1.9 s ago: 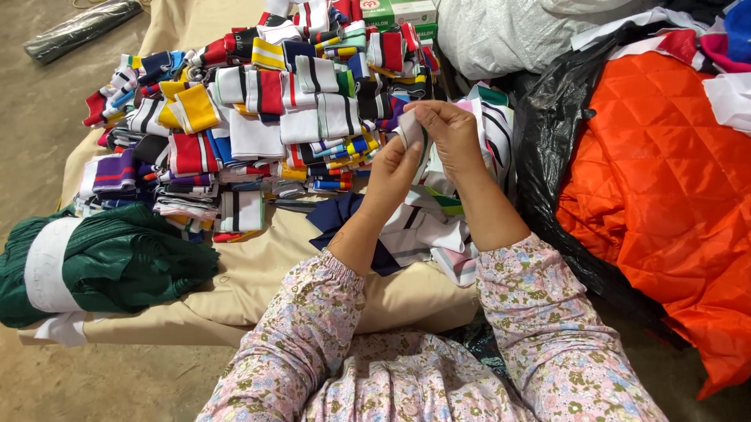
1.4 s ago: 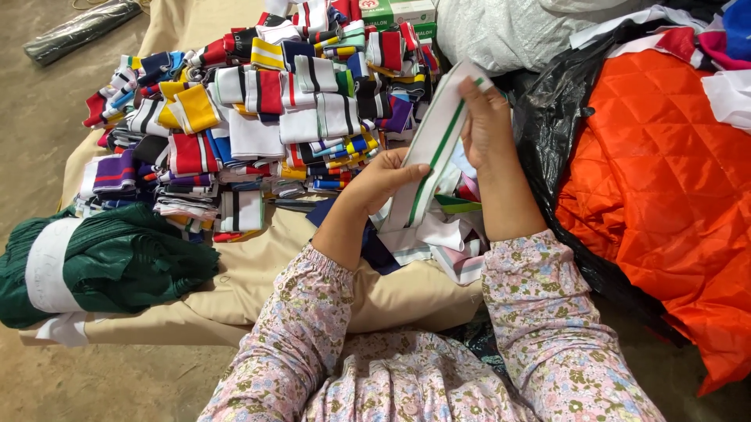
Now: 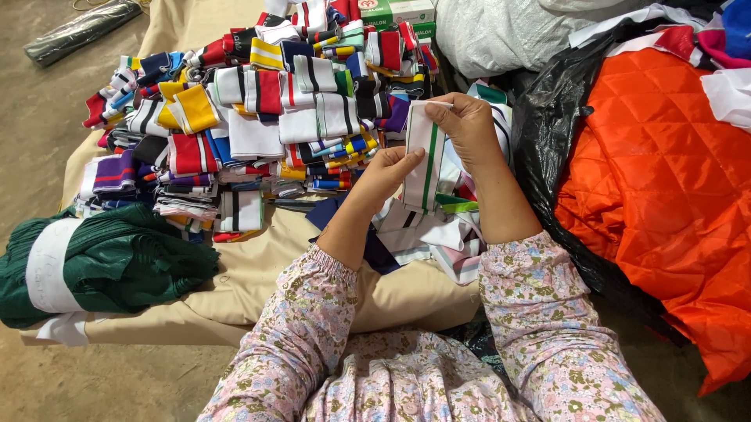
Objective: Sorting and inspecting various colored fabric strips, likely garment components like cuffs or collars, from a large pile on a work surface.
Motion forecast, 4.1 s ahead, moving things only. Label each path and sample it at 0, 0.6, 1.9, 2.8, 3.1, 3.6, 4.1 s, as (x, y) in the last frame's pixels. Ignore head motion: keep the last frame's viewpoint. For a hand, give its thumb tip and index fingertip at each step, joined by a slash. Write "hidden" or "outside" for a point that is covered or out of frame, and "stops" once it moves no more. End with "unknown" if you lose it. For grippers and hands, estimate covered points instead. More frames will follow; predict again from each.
white fabric strip with green stripe: (425, 156) (411, 162) (423, 145) (398, 152) (399, 151) (405, 147) (417, 136)
left hand: (419, 155)/(426, 162) (387, 138)/(399, 136) (417, 147)/(424, 143) (373, 121)/(396, 128) (389, 124)/(399, 124) (396, 127)/(406, 121) (403, 131)/(413, 124)
right hand: (421, 104)/(425, 106) (401, 143)/(401, 138) (424, 98)/(419, 102) (405, 142)/(396, 130) (415, 146)/(394, 132) (403, 132)/(398, 121) (422, 103)/(421, 101)

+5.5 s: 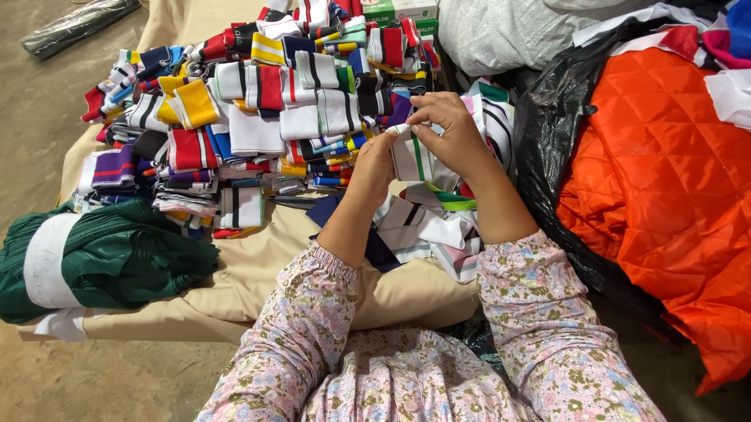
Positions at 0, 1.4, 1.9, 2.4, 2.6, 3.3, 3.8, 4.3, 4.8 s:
white fabric strip with green stripe: (411, 154) (420, 144) (415, 139) (397, 138) (396, 131) (394, 139) (242, 188) (240, 201) (242, 199)
left hand: (399, 130)/(396, 135) (415, 141)/(418, 129) (407, 136)/(412, 141) (373, 123)/(391, 119) (388, 135)/(380, 105) (396, 140)/(402, 125) (230, 189)/(204, 147) (227, 195)/(214, 155) (230, 190)/(228, 164)
right hand: (414, 127)/(408, 124) (415, 122)/(412, 126) (413, 123)/(413, 110) (412, 151)/(396, 134) (424, 138)/(400, 106) (397, 142)/(395, 137) (399, 139)/(395, 138) (414, 110)/(409, 111) (428, 99)/(421, 103)

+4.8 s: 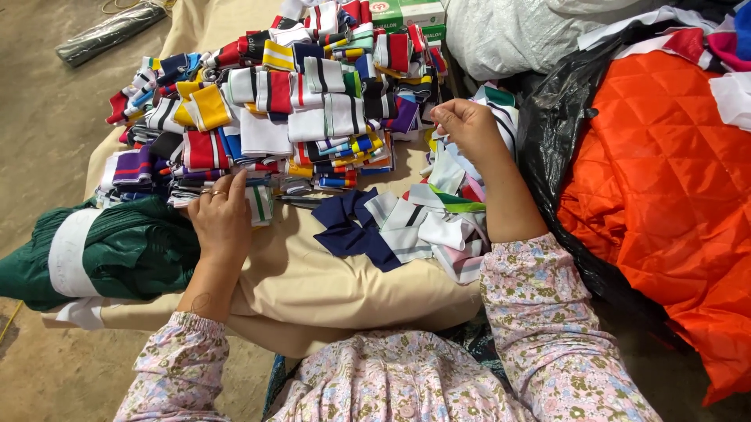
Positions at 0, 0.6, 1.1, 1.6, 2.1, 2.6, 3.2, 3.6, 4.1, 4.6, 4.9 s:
blue fabric strip with yellow stripe: hidden hidden (450, 130) (445, 135) (443, 150) (451, 160) (442, 120) (388, 187) (412, 181) (453, 117) (410, 119)
left hand: (246, 195)/(244, 170) (287, 187)/(294, 175) (434, 131)/(442, 118) (441, 134)/(447, 131) (406, 117)/(431, 107) (445, 137)/(448, 143) (417, 141)/(423, 145) (399, 113)/(408, 112) (406, 103)/(433, 88) (422, 131)/(429, 140) (387, 104)/(407, 97)
right hand: (437, 109)/(431, 112) (455, 136)/(456, 120) (462, 131)/(464, 135) (447, 113)/(448, 113) (429, 123)/(434, 132) (461, 107)/(459, 111) (544, 65)/(524, 70) (425, 171)/(418, 172) (444, 110)/(445, 107) (533, 75)/(532, 80) (457, 104)/(448, 101)

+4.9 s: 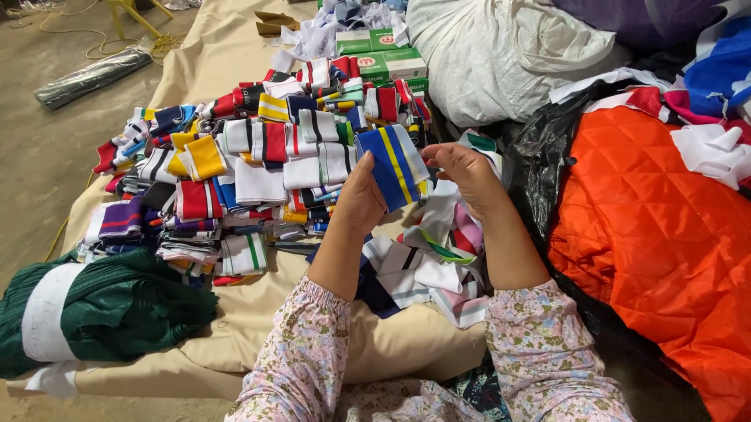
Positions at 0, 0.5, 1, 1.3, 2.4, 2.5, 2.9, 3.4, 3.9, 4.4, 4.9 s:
blue fabric strip with yellow stripe: (393, 165) (390, 163) (392, 161) (394, 160) (402, 169) (420, 163) (424, 185) (404, 199) (404, 196) (409, 193) (417, 177)
left hand: (371, 152)/(389, 145) (373, 157)/(383, 145) (391, 164)/(387, 146) (390, 164)/(389, 148) (398, 170)/(402, 176) (386, 158)/(409, 174) (425, 185)/(432, 179) (399, 166)/(410, 175) (391, 163)/(399, 169) (405, 171)/(415, 164) (419, 176)/(423, 168)
right hand: (435, 151)/(427, 148) (417, 161)/(417, 163) (405, 175)/(414, 174) (412, 165)/(419, 168) (415, 174)/(412, 167) (434, 152)/(434, 153) (432, 157)/(432, 160) (413, 177)/(413, 171) (405, 189)/(400, 180) (405, 178)/(405, 160) (424, 155)/(425, 144)

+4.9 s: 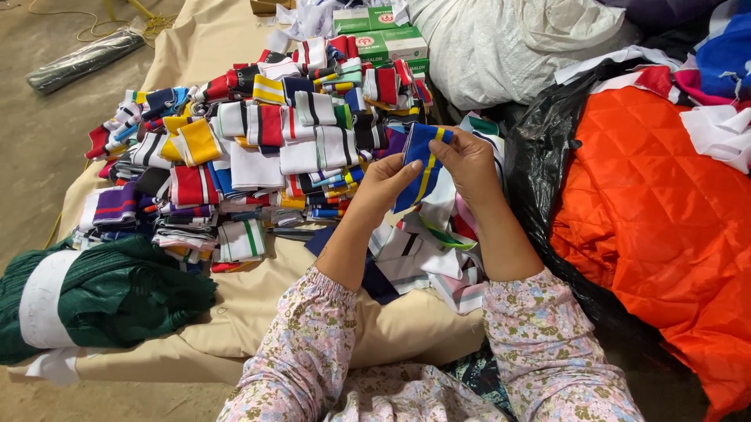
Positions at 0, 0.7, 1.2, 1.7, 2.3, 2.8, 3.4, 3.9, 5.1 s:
blue fabric strip with yellow stripe: (420, 165) (411, 188) (406, 173) (424, 166) (408, 174) (403, 167) (422, 166) (360, 187) (250, 231)
left hand: (422, 164)/(427, 155) (404, 156)/(413, 161) (398, 155)/(402, 147) (412, 160)/(417, 146) (398, 158)/(405, 157) (381, 148)/(395, 140) (412, 160)/(402, 124) (356, 187)/(357, 183) (235, 228)/(234, 195)
right hand: (427, 142)/(429, 130) (416, 166)/(414, 154) (430, 163)/(412, 144) (428, 145)/(428, 140) (419, 166)/(415, 155) (421, 178)/(403, 164) (418, 159)/(418, 156) (415, 167)/(410, 161) (447, 132)/(439, 132)

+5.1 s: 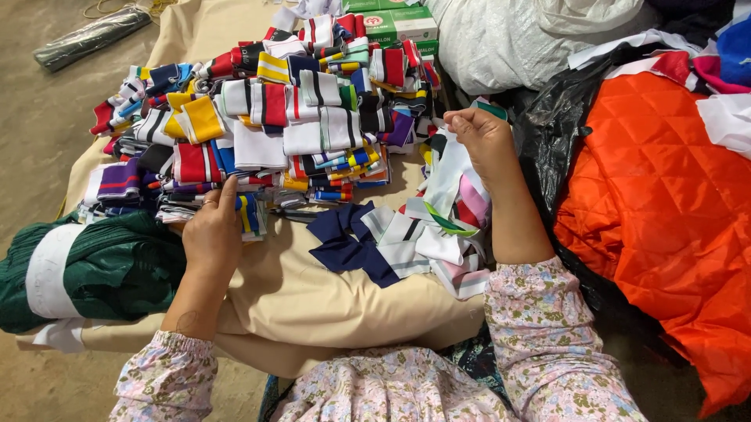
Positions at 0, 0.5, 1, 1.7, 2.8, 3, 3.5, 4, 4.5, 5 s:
purple and white fabric strip: hidden hidden hidden hidden (453, 148) (435, 164) (418, 149) (437, 177) (423, 173) (395, 203)
left hand: (233, 211)/(233, 177) (239, 217)/(244, 210) (251, 224)/(243, 210) (257, 238)/(248, 217) (473, 191)/(478, 197) (430, 144)/(440, 148) (337, 78)/(362, 74) (452, 163)/(458, 162) (401, 162)/(414, 147) (406, 150)/(407, 119)
right hand: (453, 118)/(445, 118) (452, 119)/(443, 121) (469, 111)/(458, 112) (473, 153)/(481, 147) (445, 76)/(442, 83) (442, 120)/(440, 105) (472, 193)/(458, 206) (436, 117)/(418, 123) (447, 215)/(409, 189) (404, 163)/(402, 146)

